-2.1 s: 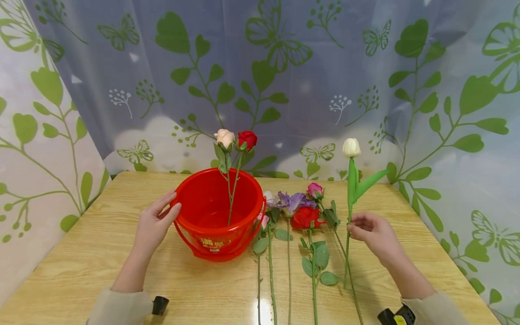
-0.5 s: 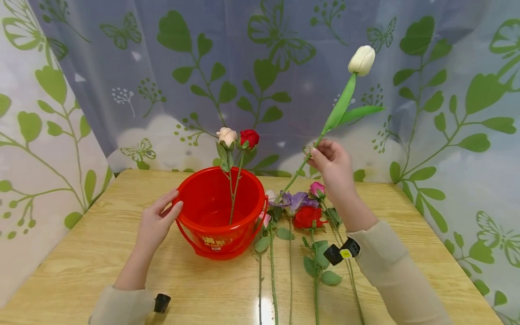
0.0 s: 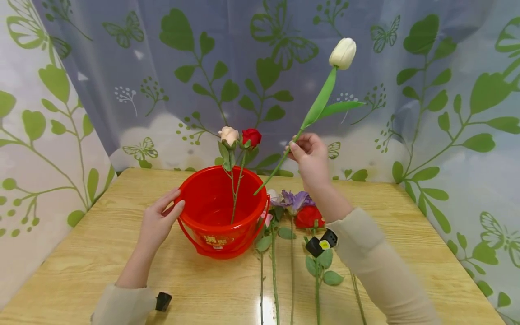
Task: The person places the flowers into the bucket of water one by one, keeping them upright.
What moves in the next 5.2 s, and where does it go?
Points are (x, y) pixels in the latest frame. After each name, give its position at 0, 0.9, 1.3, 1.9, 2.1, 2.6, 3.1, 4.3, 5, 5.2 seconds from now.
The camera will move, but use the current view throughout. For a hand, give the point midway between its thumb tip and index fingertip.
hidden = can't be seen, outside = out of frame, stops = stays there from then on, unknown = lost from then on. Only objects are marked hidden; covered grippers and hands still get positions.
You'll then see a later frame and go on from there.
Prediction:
white tulip: (309, 120) (269, 148) (261, 156) (255, 164) (253, 164) (252, 166) (249, 169) (230, 175) stops
right hand: (289, 143) (260, 169) (255, 177) (252, 184) (251, 184) (249, 187) (247, 189) (264, 198) (296, 212) (304, 217)

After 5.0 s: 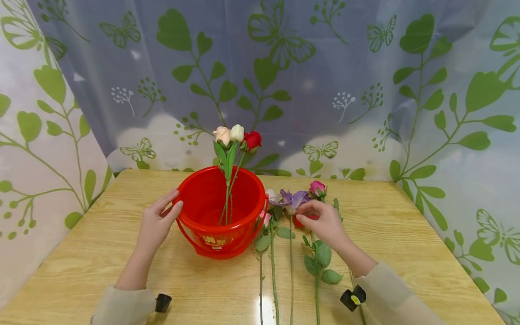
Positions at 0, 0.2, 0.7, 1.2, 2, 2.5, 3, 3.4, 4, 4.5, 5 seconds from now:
bright pink rose: (336, 217) (336, 217) (336, 217) (336, 217) (336, 217) (338, 232) (338, 231) (343, 227) (348, 207) (359, 196) (369, 182)
right hand: (295, 212) (302, 216) (322, 222) (332, 224) (336, 230) (333, 234) (335, 232) (336, 229) (340, 214) (348, 201) (358, 182)

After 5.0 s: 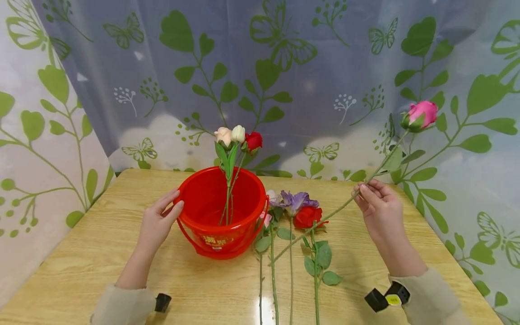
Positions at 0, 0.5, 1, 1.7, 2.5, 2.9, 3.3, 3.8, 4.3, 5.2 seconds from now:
bright pink rose: (368, 182) (363, 162) (341, 154) (303, 156) (280, 165) (274, 166) (272, 167) (269, 167) (268, 167) (263, 166)
right hand: (358, 183) (351, 165) (326, 161) (290, 168) (275, 170) (270, 171) (270, 170) (267, 169) (266, 169) (274, 182)

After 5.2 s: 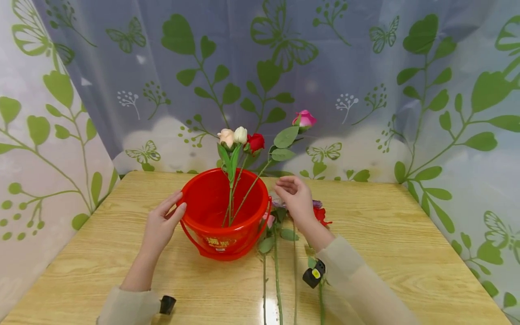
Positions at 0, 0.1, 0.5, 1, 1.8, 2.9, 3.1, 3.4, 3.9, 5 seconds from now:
large open red rose: (317, 261) (317, 261) (317, 261) (317, 261) (317, 261) (317, 261) (316, 257) (316, 257) (315, 257) (317, 245)
right hand: (276, 183) (278, 186) (289, 197) (304, 213) (316, 253) (320, 283) (319, 283) (315, 280) (315, 279) (318, 269)

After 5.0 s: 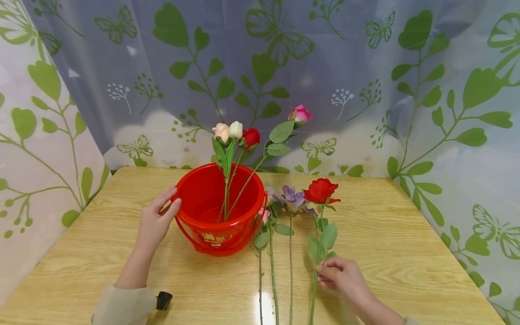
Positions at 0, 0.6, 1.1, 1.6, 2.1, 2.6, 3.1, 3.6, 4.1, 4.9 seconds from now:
large open red rose: (319, 240) (316, 230) (313, 217) (310, 205) (303, 192) (294, 173) (289, 152) (277, 134) (253, 132) (220, 156)
right hand: (314, 263) (310, 250) (307, 238) (302, 225) (296, 213) (287, 198) (282, 177) (270, 161) (250, 157) (230, 179)

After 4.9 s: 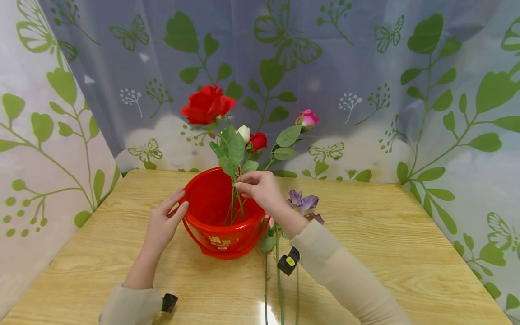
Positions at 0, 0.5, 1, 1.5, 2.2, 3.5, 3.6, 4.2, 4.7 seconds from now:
large open red rose: (227, 159) (225, 166) (222, 174) (211, 189) stops
right hand: (237, 183) (232, 191) (232, 196) (233, 193) (250, 199) (290, 212) (293, 215) (298, 227) (298, 236)

